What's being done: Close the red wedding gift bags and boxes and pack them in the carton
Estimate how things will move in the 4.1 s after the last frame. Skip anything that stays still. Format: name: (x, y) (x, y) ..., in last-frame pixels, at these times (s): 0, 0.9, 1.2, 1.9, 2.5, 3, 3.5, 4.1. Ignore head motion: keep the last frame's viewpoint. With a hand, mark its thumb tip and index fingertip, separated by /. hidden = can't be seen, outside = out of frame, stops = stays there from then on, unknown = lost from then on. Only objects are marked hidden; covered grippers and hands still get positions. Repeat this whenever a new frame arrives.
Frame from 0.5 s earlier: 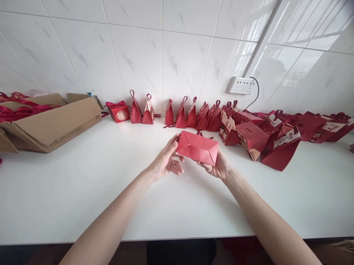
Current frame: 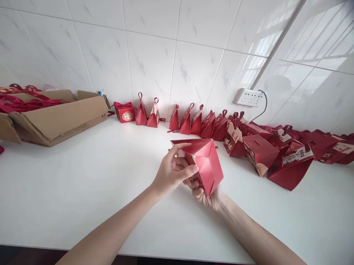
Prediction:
red gift box with gold characters and gold handle: (204, 163) (187, 152) (165, 137) (197, 129) stops
red wedding gift box with cartoon couple: (153, 116) (153, 116) (153, 116) (153, 116) (153, 116) (155, 120) (191, 174) (189, 185)
left hand: (199, 166)/(191, 146) (180, 159)/(171, 148) (169, 153)/(162, 146) (172, 156)/(167, 147) (172, 158)/(171, 151) (170, 156)/(168, 149) unknown
right hand: (198, 166)/(193, 172) (188, 162)/(195, 160) (171, 146)/(171, 148) (205, 130)/(207, 122) (159, 131)/(156, 128) (159, 114)/(158, 115) (201, 151)/(185, 157) (201, 169)/(199, 167)

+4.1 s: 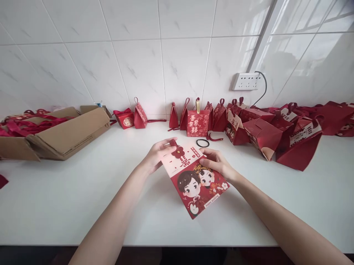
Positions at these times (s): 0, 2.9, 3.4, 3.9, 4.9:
red wedding gift box with cartoon couple: (194, 179) (190, 170) (191, 168) (201, 169) (197, 168)
right hand: (200, 161)/(198, 159) (191, 178)/(195, 184) (188, 177)/(186, 183) (190, 175)/(188, 181) (191, 172)/(188, 179)

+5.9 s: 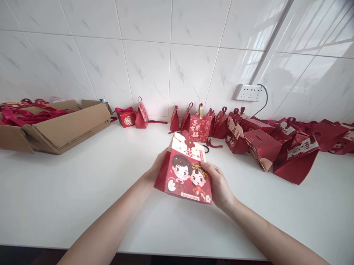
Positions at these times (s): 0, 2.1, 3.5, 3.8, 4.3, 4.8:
red wedding gift box with cartoon couple: (186, 171) (185, 194) (197, 208) (198, 209) (201, 214) (201, 213)
left hand: (175, 145)/(189, 153) (177, 146)/(175, 152) (191, 156)/(184, 169) (192, 157)/(186, 171) (198, 165)/(196, 171) (195, 170)/(194, 175)
right hand: (199, 160)/(194, 167) (187, 180)/(178, 183) (198, 169)/(194, 169) (197, 168)/(198, 159) (196, 169)/(199, 172) (197, 169)/(201, 172)

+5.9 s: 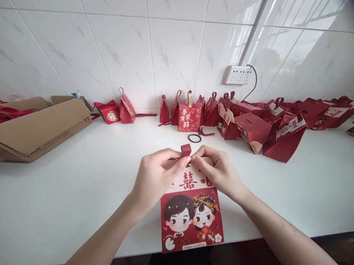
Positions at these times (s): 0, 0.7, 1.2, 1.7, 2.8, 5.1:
red wedding gift box with cartoon couple: (191, 206) (184, 200) (167, 198) (176, 185) (184, 200) (192, 155)
left hand: (189, 159)/(187, 164) (179, 147)/(175, 152) (152, 133)/(164, 140) (172, 141)/(170, 144) (188, 155)/(186, 161) (195, 170)/(169, 130)
right hand: (190, 157)/(194, 167) (205, 146)/(192, 145) (177, 189)/(160, 190) (181, 170)/(178, 171) (187, 162)/(188, 163) (197, 142)/(187, 155)

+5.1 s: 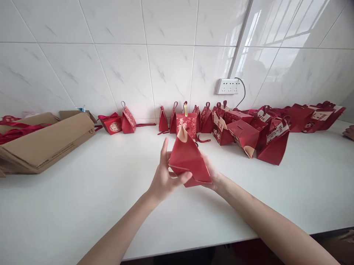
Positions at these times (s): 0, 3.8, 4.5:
red wedding gift box with cartoon couple: (188, 160) (237, 198) (248, 244)
left hand: (190, 173)/(166, 139) (155, 153)/(159, 157) (256, 205)/(258, 214)
right hand: (192, 148)/(184, 160) (230, 172)/(212, 179) (266, 184)/(281, 226)

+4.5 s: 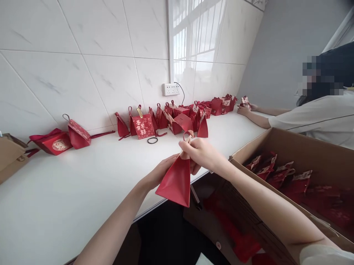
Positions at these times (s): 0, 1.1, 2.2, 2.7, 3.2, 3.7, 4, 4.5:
red wedding gift box with cartoon couple: (178, 178) outside hidden hidden hidden hidden hidden hidden
left hand: (182, 159)/(185, 164) (263, 187)/(267, 174) (267, 194)/(267, 176) (208, 179)/(213, 169) (148, 169)/(153, 169) (136, 169)/(136, 171) (136, 170)/(136, 171) (137, 170)/(139, 171)
right hand: (179, 145)/(187, 161) outside unknown

